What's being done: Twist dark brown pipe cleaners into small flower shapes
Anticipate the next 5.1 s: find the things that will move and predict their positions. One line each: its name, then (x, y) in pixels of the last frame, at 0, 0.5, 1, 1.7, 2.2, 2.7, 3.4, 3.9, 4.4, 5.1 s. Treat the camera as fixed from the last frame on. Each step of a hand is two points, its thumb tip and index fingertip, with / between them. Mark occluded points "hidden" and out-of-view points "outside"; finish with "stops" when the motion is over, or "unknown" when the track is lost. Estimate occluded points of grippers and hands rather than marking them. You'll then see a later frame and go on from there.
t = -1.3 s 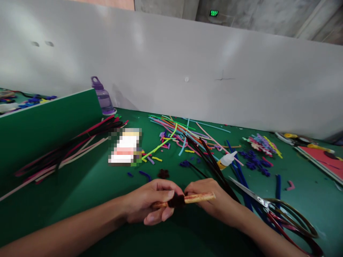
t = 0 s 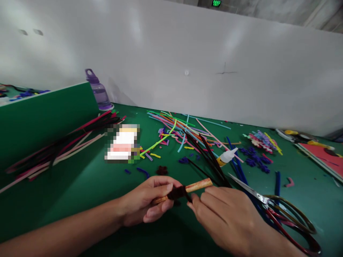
flat wooden stick: (188, 189) (187, 188) (186, 178) (176, 167) (190, 185) stops
dark brown pipe cleaner: (178, 193) (177, 192) (181, 181) (211, 154) (183, 176) (182, 182) (183, 183) (183, 183) (182, 190) (180, 192)
left hand: (174, 185)/(182, 189) (172, 185)/(180, 189) (175, 180)/(182, 179) (171, 172)/(173, 173) (175, 188)/(176, 168) (172, 180)/(177, 177) (174, 187)/(173, 186) (177, 187)/(178, 177) (178, 196)/(178, 187) (178, 200)/(180, 185)
right hand: (195, 209)/(201, 218) (191, 195)/(188, 201) (188, 184)/(195, 195) (233, 150)/(233, 160) (201, 172)/(200, 181) (187, 195)/(187, 171) (190, 192)/(189, 185) (189, 194)/(188, 188) (185, 199)/(185, 194) (180, 206)/(184, 195)

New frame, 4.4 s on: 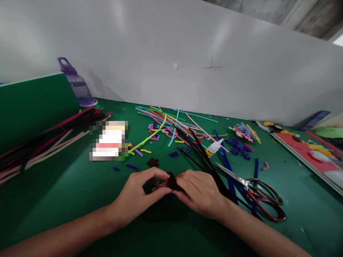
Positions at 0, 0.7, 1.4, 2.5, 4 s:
dark brown pipe cleaner: (172, 182) (171, 185) (172, 183) (171, 184) (171, 190)
left hand: (169, 188)/(169, 180) (169, 192)/(171, 178) (166, 189)/(172, 175) (167, 186)/(170, 185) (165, 189)/(167, 194)
right hand: (175, 191)/(176, 186) (170, 197)/(174, 187) (179, 195)/(175, 191) (177, 185)/(171, 184) (176, 191)/(177, 192)

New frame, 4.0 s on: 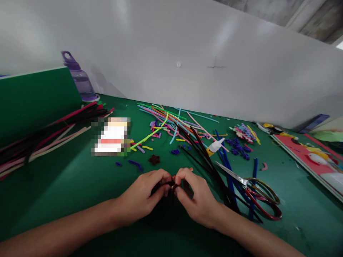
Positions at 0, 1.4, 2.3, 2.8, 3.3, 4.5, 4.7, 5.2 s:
right hand: (177, 187)/(178, 188) (177, 193)/(172, 189) (181, 179)/(170, 167) (182, 175)/(173, 178) (182, 178)/(170, 174) (170, 198)/(167, 212) (174, 205)/(174, 218) (184, 198)/(186, 205)

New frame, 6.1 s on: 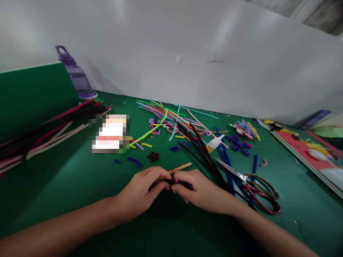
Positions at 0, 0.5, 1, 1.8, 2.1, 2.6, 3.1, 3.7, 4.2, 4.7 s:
left hand: (164, 182)/(171, 182) (168, 183)/(171, 187) (168, 186)/(172, 191) (163, 181)/(168, 184) (163, 182)/(168, 187) (164, 181)/(169, 185) (161, 177)/(166, 181) (165, 179)/(169, 179) (165, 184)/(169, 184) (168, 184)/(170, 185)
right hand: (175, 188)/(180, 194) (180, 187)/(178, 193) (174, 192)/(176, 189) (171, 191)/(169, 198) (173, 191)/(171, 204) (175, 182)/(180, 186) (177, 179)/(183, 183) (172, 184)/(169, 189) (173, 186)/(173, 193) (177, 191)/(173, 197)

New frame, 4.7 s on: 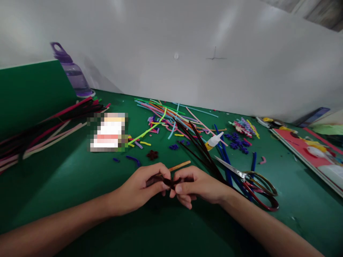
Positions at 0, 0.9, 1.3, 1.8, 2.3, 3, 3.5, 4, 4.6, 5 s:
dark brown pipe cleaner: (170, 183) (172, 196) (170, 191) (168, 178) (170, 189) (169, 187) (170, 185) (170, 181) (170, 181) (170, 186)
left hand: (167, 182)/(169, 183) (167, 194)/(175, 200) (165, 191)/(172, 193) (167, 182)/(173, 174) (168, 190)/(177, 188) (169, 190)/(178, 184) (168, 187)/(172, 187) (167, 182)/(172, 181) (166, 183)/(170, 182) (171, 186)/(170, 191)
right hand: (175, 189)/(172, 195) (175, 199)/(181, 208) (174, 195)/(180, 203) (174, 181)/(180, 191) (174, 193)/(179, 200) (176, 190)/(182, 199) (177, 188)/(179, 193) (176, 176)/(175, 190) (176, 184)/(180, 194) (182, 197)/(179, 193)

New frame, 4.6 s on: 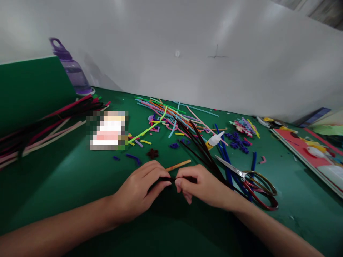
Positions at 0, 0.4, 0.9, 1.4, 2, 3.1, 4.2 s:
dark brown pipe cleaner: (170, 180) (171, 185) (168, 177) (167, 174) (168, 170) (166, 160) (162, 168)
large red-handled scissors: (242, 174) (242, 174) (242, 174) (242, 174) (243, 175) (274, 195) (183, 181)
left hand: (166, 182)/(171, 181) (171, 185)/(170, 190) (168, 181)/(171, 178) (168, 176)/(170, 171) (169, 175)/(170, 169) (165, 163)/(170, 162) (169, 171)/(169, 166)
right hand: (176, 182)/(180, 193) (183, 196)/(179, 191) (180, 182)/(182, 176) (247, 169)/(245, 169) (256, 187)/(245, 171) (231, 189)/(239, 174) (178, 196)/(185, 176)

